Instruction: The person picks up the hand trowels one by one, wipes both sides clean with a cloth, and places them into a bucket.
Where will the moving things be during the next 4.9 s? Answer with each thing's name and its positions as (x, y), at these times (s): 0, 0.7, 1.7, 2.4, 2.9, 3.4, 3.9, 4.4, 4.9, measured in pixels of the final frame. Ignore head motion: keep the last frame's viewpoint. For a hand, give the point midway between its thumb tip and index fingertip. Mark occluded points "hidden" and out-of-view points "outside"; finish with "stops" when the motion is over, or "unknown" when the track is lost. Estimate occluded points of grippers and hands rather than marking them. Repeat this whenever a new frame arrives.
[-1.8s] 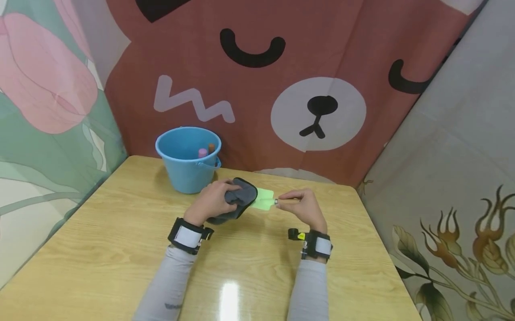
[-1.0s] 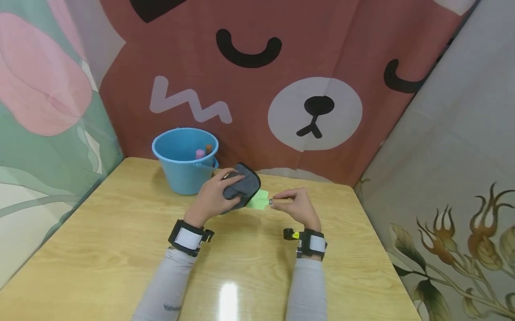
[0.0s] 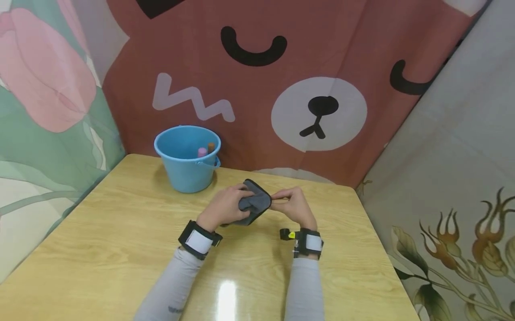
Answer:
gray and blue cloth: (251, 202) (246, 201) (240, 200) (234, 200) (246, 192) (254, 202) (251, 202) (249, 202) (245, 200)
left hand: (254, 203) (250, 202) (244, 199) (238, 198) (248, 194) (257, 204) (255, 205) (252, 205) (248, 203)
right hand: (269, 202) (270, 201) (276, 202) (281, 202) (276, 203) stops

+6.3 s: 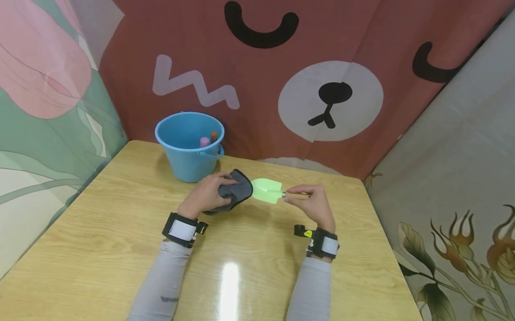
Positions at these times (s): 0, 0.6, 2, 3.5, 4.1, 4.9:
green hand trowel with wooden handle: (276, 193) (270, 195) (274, 197) (273, 196) (276, 195) (284, 177)
gray and blue cloth: (233, 191) (231, 188) (250, 197) (244, 196) stops
left hand: (236, 191) (235, 187) (254, 200) (247, 199) (244, 197) (246, 185)
right hand: (287, 196) (281, 198) (274, 198) (283, 199) (287, 198) (296, 183)

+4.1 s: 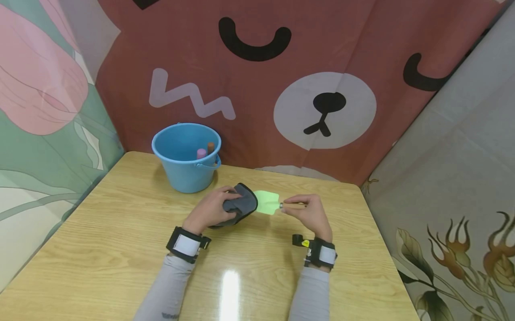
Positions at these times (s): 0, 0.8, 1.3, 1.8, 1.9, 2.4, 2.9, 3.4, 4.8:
green hand trowel with wooden handle: (274, 203) (281, 185) (264, 180) (257, 185) (257, 185) (255, 187) (255, 189) (255, 191) (263, 194)
gray and blue cloth: (238, 204) (239, 203) (248, 201) (252, 205) (252, 206) (248, 203) (242, 199) (237, 196) (225, 188)
left hand: (242, 206) (243, 194) (249, 187) (249, 187) (249, 187) (243, 185) (236, 184) (231, 180) (217, 174)
right hand: (285, 206) (293, 192) (277, 186) (270, 190) (270, 190) (268, 193) (267, 195) (267, 196) (276, 197)

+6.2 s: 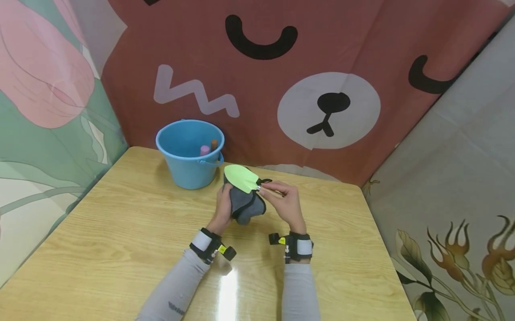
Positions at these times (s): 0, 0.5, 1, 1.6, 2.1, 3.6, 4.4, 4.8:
green hand trowel with wooden handle: (251, 184) (252, 186) (254, 190) (260, 191) (267, 195) (255, 187) (255, 189) (259, 191)
gray and blue cloth: (244, 197) (241, 195) (235, 191) (227, 186) (226, 184) (249, 201) (241, 195) (238, 193)
left hand: (237, 182) (233, 180) (228, 176) (220, 171) (218, 170) (243, 184) (234, 181) (232, 178)
right hand: (264, 189) (263, 192) (266, 195) (273, 196) (278, 199) (268, 192) stops

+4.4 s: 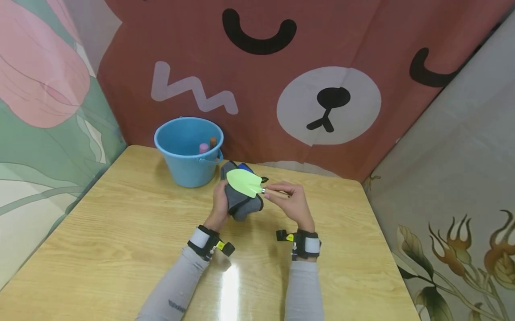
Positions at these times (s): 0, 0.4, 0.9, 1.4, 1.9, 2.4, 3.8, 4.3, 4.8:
green hand trowel with wooden handle: (255, 187) (259, 188) (262, 190) (267, 189) (270, 184) (263, 183) (257, 186) stops
gray and blue cloth: (241, 193) (238, 191) (234, 188) (233, 187) (239, 190) (252, 199) (244, 195) (236, 189) (225, 183)
left hand: (234, 179) (232, 176) (225, 173) (223, 173) (231, 176) (245, 184) (237, 180) (227, 173) (217, 169)
right hand: (269, 192) (271, 193) (275, 194) (280, 194) (283, 189) (276, 189) (269, 192) stops

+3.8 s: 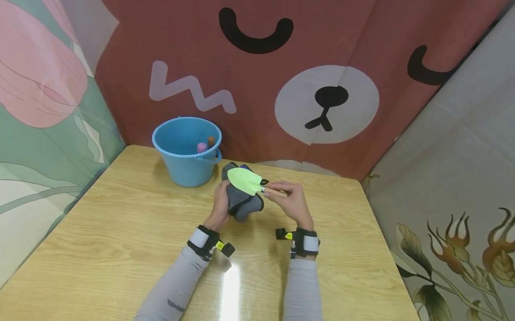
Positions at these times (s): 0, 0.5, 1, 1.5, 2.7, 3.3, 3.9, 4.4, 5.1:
green hand trowel with wooden handle: (255, 185) (256, 186) (259, 187) (266, 184) (252, 187) (257, 190) (266, 196) (257, 167) (204, 133)
gray and blue cloth: (242, 194) (234, 189) (223, 182) (228, 183) (246, 200) (232, 189) (219, 179) (193, 181) (171, 214)
left hand: (235, 179) (225, 172) (215, 169) (221, 171) (239, 181) (224, 174) (210, 164) (188, 166) (175, 203)
right hand: (267, 191) (269, 191) (270, 191) (278, 189) (264, 191) (269, 195) (279, 199) (270, 172) (211, 132)

